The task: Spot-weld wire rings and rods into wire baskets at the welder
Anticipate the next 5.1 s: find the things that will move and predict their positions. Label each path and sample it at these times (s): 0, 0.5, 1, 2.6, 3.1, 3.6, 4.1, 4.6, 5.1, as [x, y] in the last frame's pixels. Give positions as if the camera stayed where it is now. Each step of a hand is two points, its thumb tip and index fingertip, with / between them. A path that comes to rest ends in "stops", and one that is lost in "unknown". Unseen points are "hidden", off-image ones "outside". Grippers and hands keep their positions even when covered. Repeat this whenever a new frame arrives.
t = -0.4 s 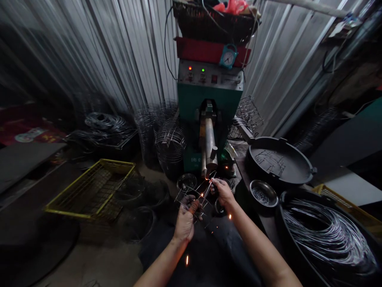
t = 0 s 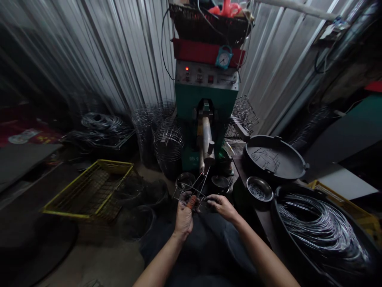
curved wire basket frame: [192, 194] [191, 193] [202, 219] [197, 213] [195, 210] [196, 215] [190, 223] [191, 223] [193, 213]
short wire piece: hidden hidden hidden hidden hidden hidden [211, 202] [205, 200] [205, 190]
left hand: [195, 198]/[190, 194] [194, 194]/[189, 191] [200, 263]/[209, 251] [186, 214]/[183, 210] [190, 221]/[183, 214] [187, 223]/[183, 218] [189, 235]/[183, 226] [188, 235]/[183, 228] [191, 220]/[186, 216]
right hand: [208, 203]/[204, 202] [205, 199]/[202, 201] [210, 206]/[205, 210] [260, 193]/[258, 193] unknown

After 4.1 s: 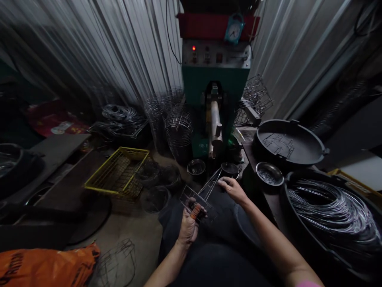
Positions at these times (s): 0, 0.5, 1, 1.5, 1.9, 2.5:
curved wire basket frame: [200, 198] [200, 198] [202, 190] [204, 177] [204, 175] [201, 175]
short wire piece: [218, 182] [213, 180] [213, 171] [216, 161] [216, 159] [215, 156]
left hand: [199, 207]/[194, 200] [198, 207]/[194, 202] [200, 195]/[196, 192] [204, 181]/[199, 180] [205, 175]/[201, 176] [203, 177]/[198, 176]
right hand: [218, 182]/[218, 187] [215, 180]/[214, 185] [215, 170]/[215, 176] [218, 160]/[218, 166] [217, 158]/[219, 164] [220, 156]/[218, 154]

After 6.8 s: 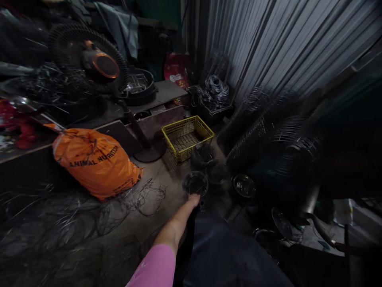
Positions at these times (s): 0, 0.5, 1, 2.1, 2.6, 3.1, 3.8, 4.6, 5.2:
curved wire basket frame: hidden [222, 193] outside outside outside outside outside outside [291, 279]
left hand: [204, 195]/[203, 194] [208, 187]/[209, 183] [238, 241]/[236, 230] outside outside outside outside outside outside/[297, 269]

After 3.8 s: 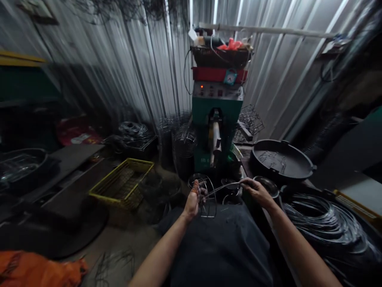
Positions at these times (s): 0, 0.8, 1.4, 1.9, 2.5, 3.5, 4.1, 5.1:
curved wire basket frame: [205, 197] [199, 194] [201, 188] [207, 177] [207, 176] stops
long bent wire rod: [230, 185] [213, 199] [216, 178] [219, 174] [218, 172] stops
left hand: [196, 180]/[206, 184] [210, 198]/[206, 190] [207, 190]/[204, 184] [211, 179]/[209, 176] [212, 176]/[208, 174] [212, 172]/[209, 170] stops
right hand: [242, 185]/[239, 185] [216, 197]/[215, 199] [228, 179]/[225, 179] [224, 173]/[221, 173] [223, 170]/[220, 170] [223, 167]/[221, 168] [223, 167]/[220, 168] [225, 169]/[223, 166]

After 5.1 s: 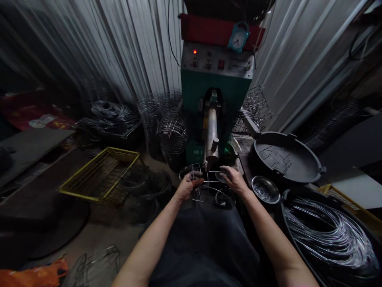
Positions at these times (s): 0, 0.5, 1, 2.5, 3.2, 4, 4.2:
left hand: [203, 180]/[201, 175] [203, 180]/[201, 175] [203, 180]/[201, 175] [203, 180]/[201, 176] [201, 178]/[199, 176] [202, 172]/[198, 172] [202, 170]/[198, 171]
right hand: [221, 175]/[219, 170] [217, 172]/[213, 173] [217, 173]/[213, 172] [232, 176]/[234, 168] [223, 178]/[222, 178] [225, 175]/[224, 175] [225, 174]/[224, 174]

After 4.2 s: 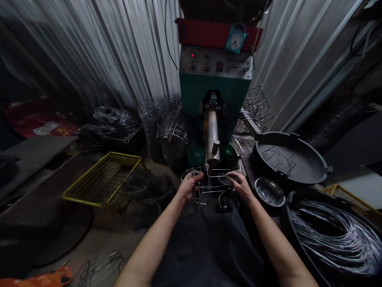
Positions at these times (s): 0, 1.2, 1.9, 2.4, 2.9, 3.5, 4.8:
curved wire basket frame: [202, 186] [202, 185] [201, 200] [196, 230] [205, 243] [199, 211] [201, 184]
long bent wire rod: [216, 178] [217, 177] [221, 190] [218, 196] [225, 227] [215, 206] [213, 178]
left hand: [204, 174]/[200, 175] [205, 172]/[201, 173] [198, 188]/[195, 190] [166, 210]/[187, 213] [205, 257]/[200, 223] [201, 213]/[198, 196] [204, 183]/[202, 174]
right hand: [227, 177]/[226, 177] [227, 176]/[226, 176] [240, 198]/[239, 196] [243, 221]/[239, 215] [235, 220]/[236, 208] [224, 202]/[221, 200] [216, 174]/[218, 175]

